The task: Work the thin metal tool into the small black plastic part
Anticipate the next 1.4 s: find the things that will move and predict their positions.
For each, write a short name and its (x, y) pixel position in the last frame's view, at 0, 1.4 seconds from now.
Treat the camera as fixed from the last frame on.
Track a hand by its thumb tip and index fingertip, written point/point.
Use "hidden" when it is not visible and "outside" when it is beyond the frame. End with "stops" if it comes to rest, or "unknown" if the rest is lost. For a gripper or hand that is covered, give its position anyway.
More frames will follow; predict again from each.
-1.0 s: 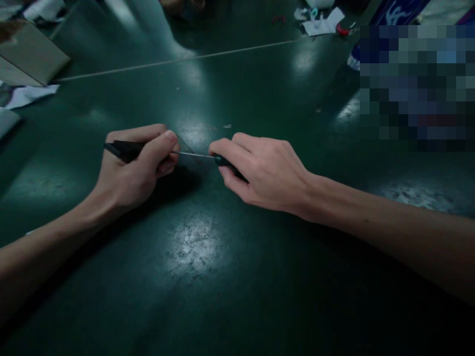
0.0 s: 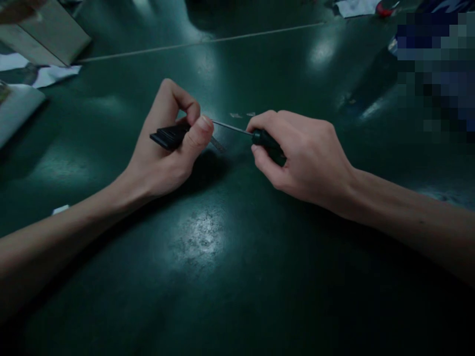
small black plastic part: (174, 135) (214, 153)
thin screwdriver with dark handle: (253, 134) (271, 150)
left hand: (215, 132)/(201, 122) (232, 158)/(227, 144)
right hand: (261, 148)/(251, 133) (258, 152)/(280, 151)

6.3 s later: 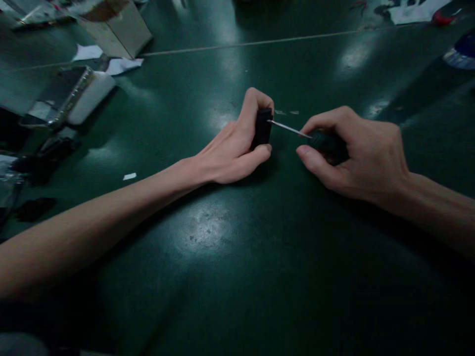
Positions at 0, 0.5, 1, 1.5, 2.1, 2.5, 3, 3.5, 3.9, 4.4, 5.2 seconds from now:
small black plastic part: (263, 129) (274, 143) (264, 129) (261, 130) (261, 128) (253, 133) (241, 152) (243, 141) (247, 131) (248, 140) (260, 133)
thin screwdriver with dark handle: hidden hidden (310, 129) (304, 137) (303, 134) (300, 144) (294, 162) (294, 158) (292, 150) (291, 145) (302, 140)
left hand: (273, 148)/(279, 120) (275, 161)/(288, 131) (270, 107)/(269, 137) (271, 111)/(270, 125) (270, 110)/(279, 117) (278, 123)/(282, 134) (266, 139)/(273, 153) (269, 134)/(273, 143) (275, 116)/(273, 132) (270, 116)/(267, 128) (274, 97)/(272, 119)

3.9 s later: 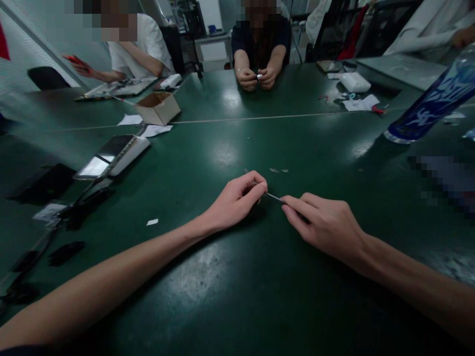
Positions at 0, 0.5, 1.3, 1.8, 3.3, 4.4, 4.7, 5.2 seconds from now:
thin screwdriver with dark handle: (284, 202) (283, 198) (290, 195) (289, 197) (290, 191) (289, 189) (288, 190) (286, 194)
left hand: (269, 183)/(268, 191) (266, 180)/(264, 186) (268, 171)/(267, 181) (268, 174)/(266, 184) (270, 178)/(271, 183) (255, 183)/(259, 181) (256, 185)/(260, 183) (257, 185)/(263, 182)
right hand: (289, 210)/(283, 200) (291, 207)/(284, 201) (296, 203)/(289, 195) (295, 206)/(289, 199) (294, 202)/(290, 190) (294, 199)/(289, 186) (296, 200)/(288, 188) (293, 203)/(285, 190)

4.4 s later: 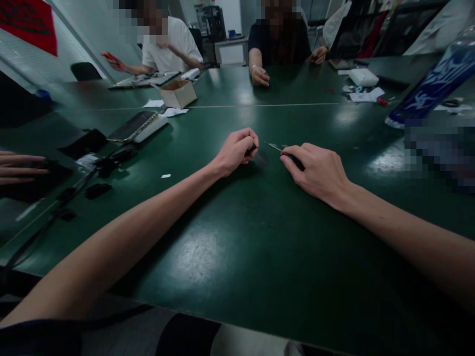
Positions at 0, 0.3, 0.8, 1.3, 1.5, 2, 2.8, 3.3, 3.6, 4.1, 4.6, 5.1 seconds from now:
small black plastic part: (250, 149) (251, 151) (251, 152) (255, 153) (258, 153) (257, 158) stops
thin screwdriver with dark handle: (284, 152) (283, 152) (280, 155) (283, 159) (285, 158) (286, 160) (277, 167) (283, 161) stops
left hand: (254, 145)/(258, 144) (255, 147)/(259, 145) (256, 147)/(261, 145) (262, 145)/(267, 145) (267, 145)/(268, 144) (270, 143)/(269, 151) (270, 141)/(267, 150) (269, 142)/(267, 151) (268, 143)/(266, 152) stops
right hand: (287, 158)/(285, 153) (288, 158)/(283, 153) (285, 161)/(280, 155) (286, 163)/(284, 161) (288, 163)/(288, 160) (288, 163)/(288, 160) (280, 173)/(279, 170) (286, 166)/(285, 165) (286, 167)/(285, 166) (287, 166)/(285, 161) (286, 167)/(282, 160) (285, 169)/(281, 164)

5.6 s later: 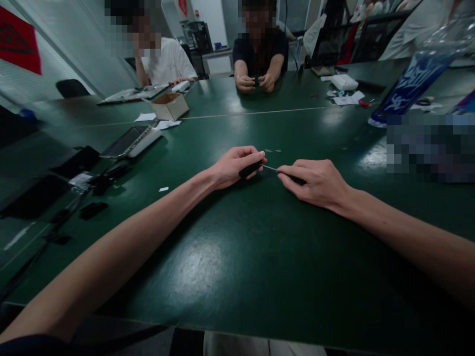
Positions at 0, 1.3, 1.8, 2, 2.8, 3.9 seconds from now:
small black plastic part: (251, 169) (254, 167) (252, 167) (252, 167) (251, 165) (254, 159)
thin screwdriver with dark handle: (280, 171) (280, 170) (270, 184) (280, 168) stops
left hand: (267, 153)/(261, 163) (265, 149)/(266, 159) (266, 146)/(265, 159) (265, 145)/(266, 159) (264, 145)/(259, 155) (263, 139)/(263, 151)
right hand: (285, 178)/(278, 172) (284, 174)/(281, 172) (277, 190)/(271, 186) (285, 172)/(281, 169) (282, 173)/(278, 170) (281, 172)/(277, 169)

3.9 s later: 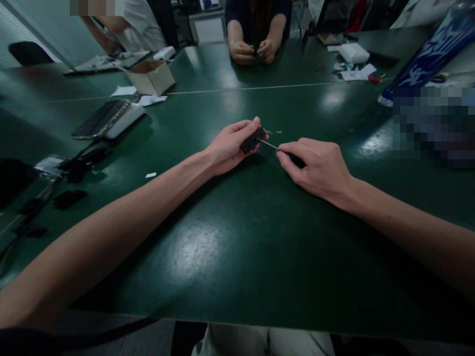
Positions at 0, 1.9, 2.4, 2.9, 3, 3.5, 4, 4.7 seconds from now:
small black plastic part: (253, 139) hidden hidden (254, 147) (255, 145) (254, 144) (255, 148) (257, 149)
thin screwdriver with dark handle: (279, 149) hidden hidden (287, 143) stops
left hand: (264, 115)/(264, 131) (267, 137)/(263, 158) (266, 127)/(272, 139) (269, 128)/(271, 137) (270, 126)/(271, 137) (269, 117)/(269, 135) (274, 123)/(274, 142) (274, 125)/(276, 146)

